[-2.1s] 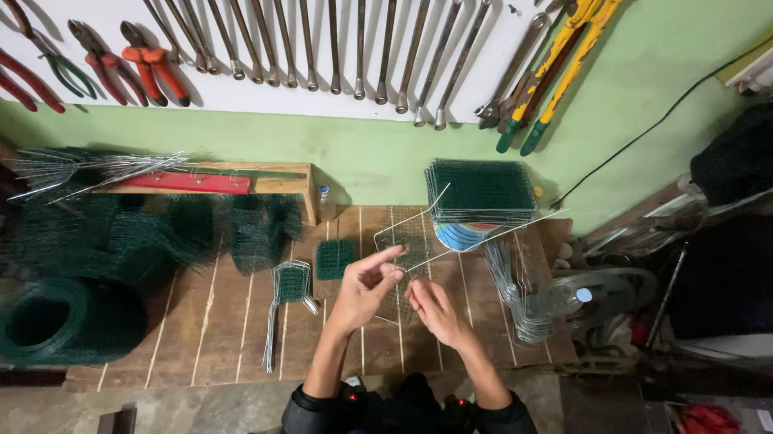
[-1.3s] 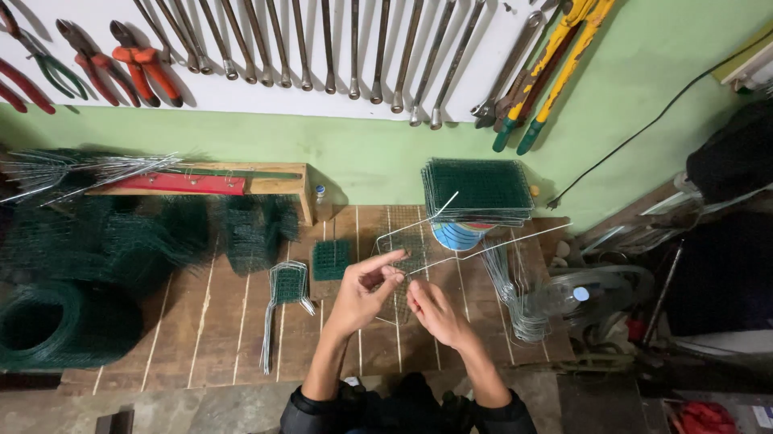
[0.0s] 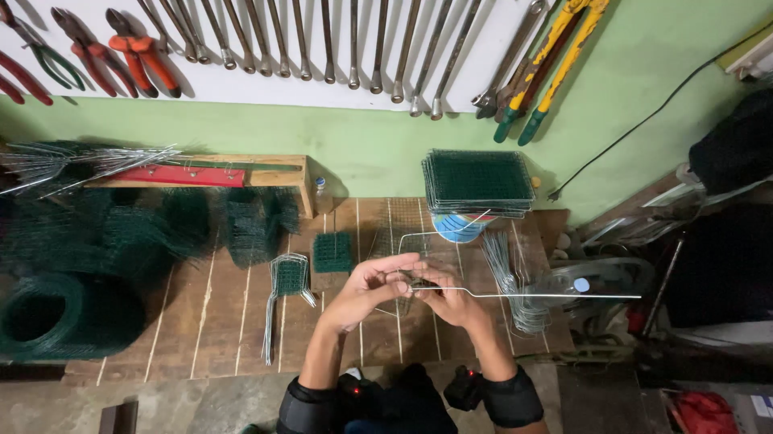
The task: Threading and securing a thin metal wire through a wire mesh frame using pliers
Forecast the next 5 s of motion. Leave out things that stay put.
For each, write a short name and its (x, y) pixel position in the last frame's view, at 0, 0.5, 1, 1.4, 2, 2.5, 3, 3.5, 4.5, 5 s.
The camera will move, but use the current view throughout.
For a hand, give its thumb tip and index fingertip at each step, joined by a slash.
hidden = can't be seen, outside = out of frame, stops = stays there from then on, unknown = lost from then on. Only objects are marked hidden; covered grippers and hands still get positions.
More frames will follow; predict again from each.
wire mesh piece with bent wire frame: (407, 262) (403, 257) (404, 255) (404, 255) (403, 259) (397, 257) (400, 257) (400, 257) (400, 255) (402, 245)
small red-handled pliers: (425, 287) (427, 286) (422, 286) (422, 285) (426, 290) (423, 294) (432, 295) (466, 273) (449, 280) (448, 270)
left hand: (404, 289)/(417, 258) (407, 285)/(417, 257) (402, 276)/(409, 251) (395, 279)/(405, 251) (400, 287)/(414, 260) (400, 289)/(407, 257) (393, 281)/(399, 250) (400, 282)/(397, 258) (397, 280)/(395, 253) (421, 271)/(417, 243)
right hand: (415, 292)/(412, 273) (416, 286)/(414, 276) (412, 279)/(415, 286) (408, 287)/(410, 284) (412, 291)/(417, 292) (415, 291)/(417, 296) (407, 301)/(424, 290) (457, 261)/(451, 271) (443, 264)/(434, 274) (442, 259)/(437, 273)

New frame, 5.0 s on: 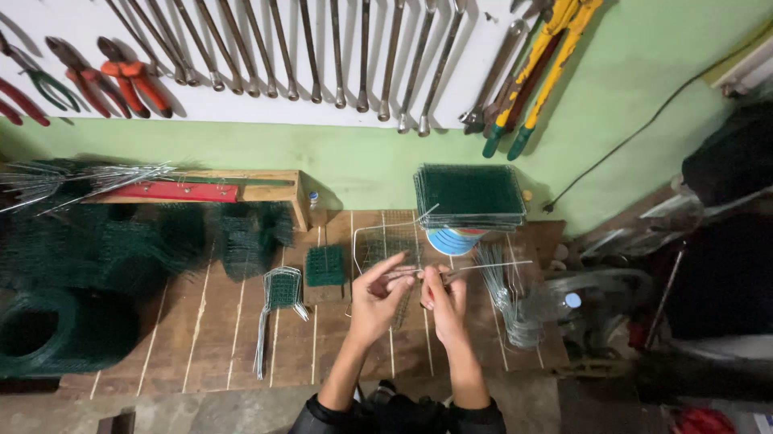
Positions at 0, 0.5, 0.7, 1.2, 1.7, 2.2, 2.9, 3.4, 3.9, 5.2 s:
small red-handled pliers: (437, 281) (445, 280) (449, 283) (454, 280) (453, 280) (445, 270) (428, 274) (431, 274) (426, 290) (439, 274)
left hand: (409, 282)/(406, 254) (423, 276)/(416, 248) (430, 280)/(423, 246) (433, 279)/(425, 246) (431, 276)/(425, 256) (418, 268)/(410, 244) (413, 266)/(405, 245) (418, 266)/(411, 246) (419, 265)/(417, 251) (421, 271)/(415, 252)
right hand: (431, 270)/(427, 283) (437, 267)/(438, 283) (443, 268)/(438, 279) (444, 269)/(439, 274) (443, 270)/(438, 274) (445, 268)/(433, 270) (424, 273)/(415, 266) (429, 270)/(417, 265) (432, 267)/(420, 285) (430, 269)/(431, 268)

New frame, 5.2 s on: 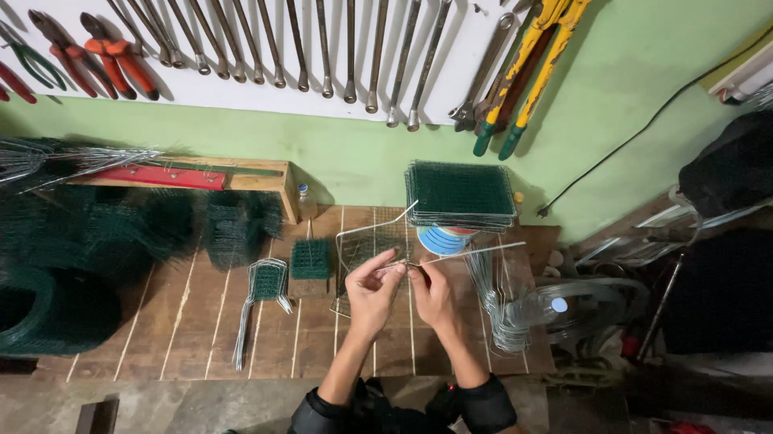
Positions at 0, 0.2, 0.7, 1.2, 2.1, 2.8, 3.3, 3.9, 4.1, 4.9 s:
wire mesh piece with bent wire frame: (377, 250) (379, 254) (385, 257) (384, 258) (380, 255) (379, 248) (362, 249) (361, 240) (353, 240) (354, 242)
small red-handled pliers: (420, 275) (414, 280) (426, 267) (429, 269) (441, 285) (456, 289) (420, 298) (396, 271) (395, 267) (396, 262)
left hand: (401, 271)/(395, 252) (397, 269)/(394, 256) (393, 270)/(395, 250) (397, 275)/(399, 253) (400, 276)/(397, 254) (394, 267)/(377, 239) (352, 258)/(347, 234) (359, 261)/(353, 236) (352, 258)/(347, 242) (351, 257)/(350, 237)
right hand: (411, 269)/(413, 269) (408, 271)/(403, 266) (405, 278)/(414, 257) (405, 282)/(418, 264) (428, 281)/(432, 281) (448, 292)/(443, 283) (404, 300)/(402, 290) (391, 252)/(380, 253) (382, 252)/(372, 253) (385, 249)/(376, 256)

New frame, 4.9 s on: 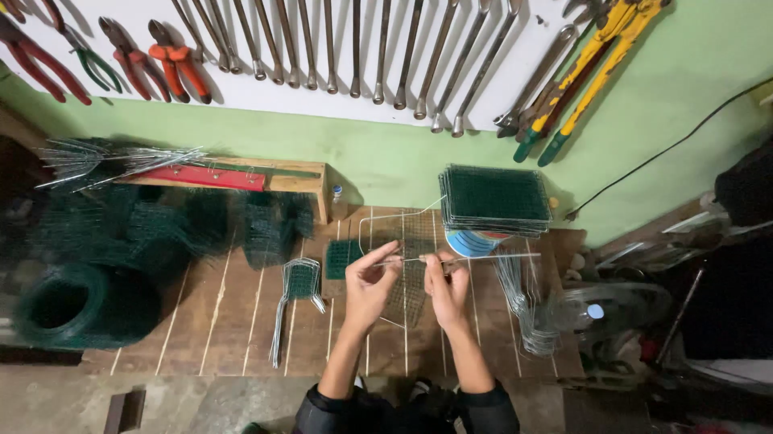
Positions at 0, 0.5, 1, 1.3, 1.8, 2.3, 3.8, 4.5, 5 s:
wire mesh piece with bent wire frame: (400, 250) (398, 246) (395, 250) (395, 251) (394, 252) (407, 258) (411, 262) (411, 259) (406, 257)
small red-handled pliers: (442, 270) (420, 279) (416, 281) (416, 282) (414, 282) (428, 269) (436, 267) (433, 285) (432, 287)
left hand: (398, 265)/(397, 244) (402, 262)/(398, 243) (403, 267)/(400, 248) (404, 271)/(400, 253) (398, 269)/(395, 252) (399, 274)/(404, 254) (399, 276)/(406, 258) (404, 278)/(408, 260) (400, 273)/(387, 250)
right hand: (432, 257)/(421, 263) (417, 279)/(417, 269) (415, 277)/(408, 266) (414, 276)/(403, 268) (410, 276)/(406, 278) (412, 281)/(422, 260) (412, 286)/(425, 264) (411, 286)/(421, 278) (417, 280)/(419, 279)

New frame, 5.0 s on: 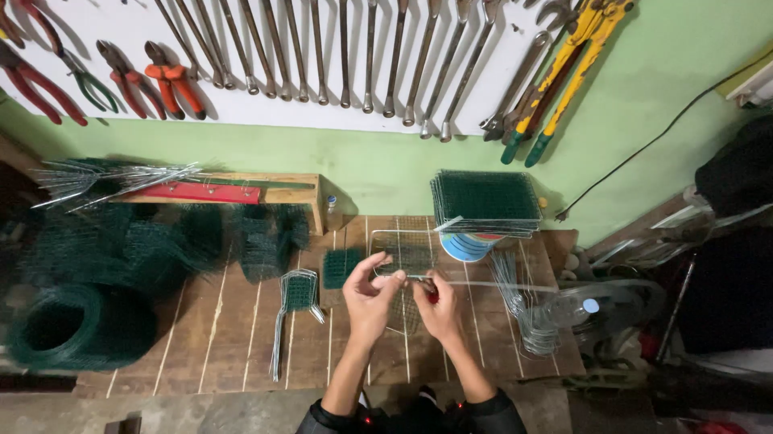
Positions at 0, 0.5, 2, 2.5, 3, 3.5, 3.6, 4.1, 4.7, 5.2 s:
small red-handled pliers: (430, 291) (435, 278) (429, 284) (431, 284) (414, 289) (410, 287) (410, 287) (410, 290) (419, 286) (412, 288)
left hand: (399, 277)/(385, 254) (399, 277)/(370, 257) (399, 282)/(387, 266) (383, 278)/(381, 265) (385, 274)/(382, 254) (394, 276)/(390, 259) (395, 277)/(392, 259) (396, 274)/(397, 264) stops
right hand: (415, 284)/(417, 283) (422, 268)/(416, 271) (419, 274)/(412, 278) (420, 274)/(412, 279) (402, 288)/(402, 280) (406, 283)/(404, 279) (406, 282)/(404, 277) (412, 284)/(407, 281) (410, 279)/(412, 276) (408, 284)/(401, 278)

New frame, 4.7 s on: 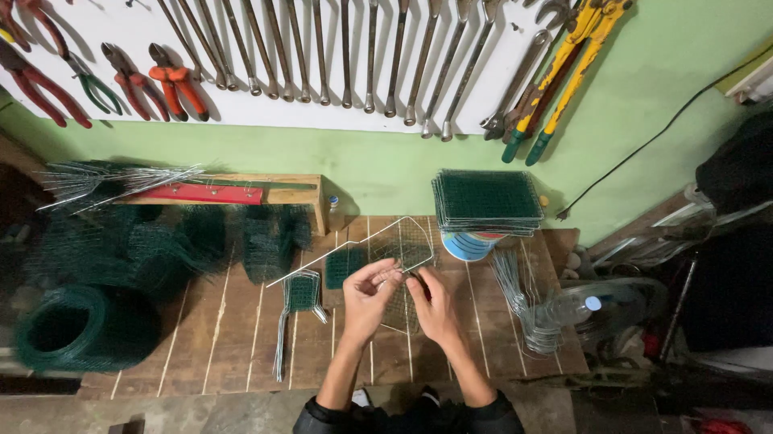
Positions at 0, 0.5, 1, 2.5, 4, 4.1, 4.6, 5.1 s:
wire mesh piece with bent wire frame: (401, 258) (399, 260) (400, 264) (403, 264) (402, 279) (403, 277) (403, 265) (405, 261)
small red-handled pliers: (419, 285) (413, 286) (414, 291) (419, 287) (431, 286) (431, 286) (426, 296) (443, 273)
left hand: (397, 277)/(394, 261) (397, 279)/(394, 265) (394, 278)/(397, 267) (400, 282)/(400, 269) (392, 294)/(397, 281) (394, 292)/(398, 281) (396, 287)/(395, 270) (398, 282)/(392, 253)
right hand: (410, 278)/(412, 275) (408, 282)/(401, 277) (408, 281)/(403, 288) (410, 282)/(407, 278) (407, 301)/(419, 282) (407, 298)/(417, 283) (409, 294)/(425, 286) (427, 268)/(430, 282)

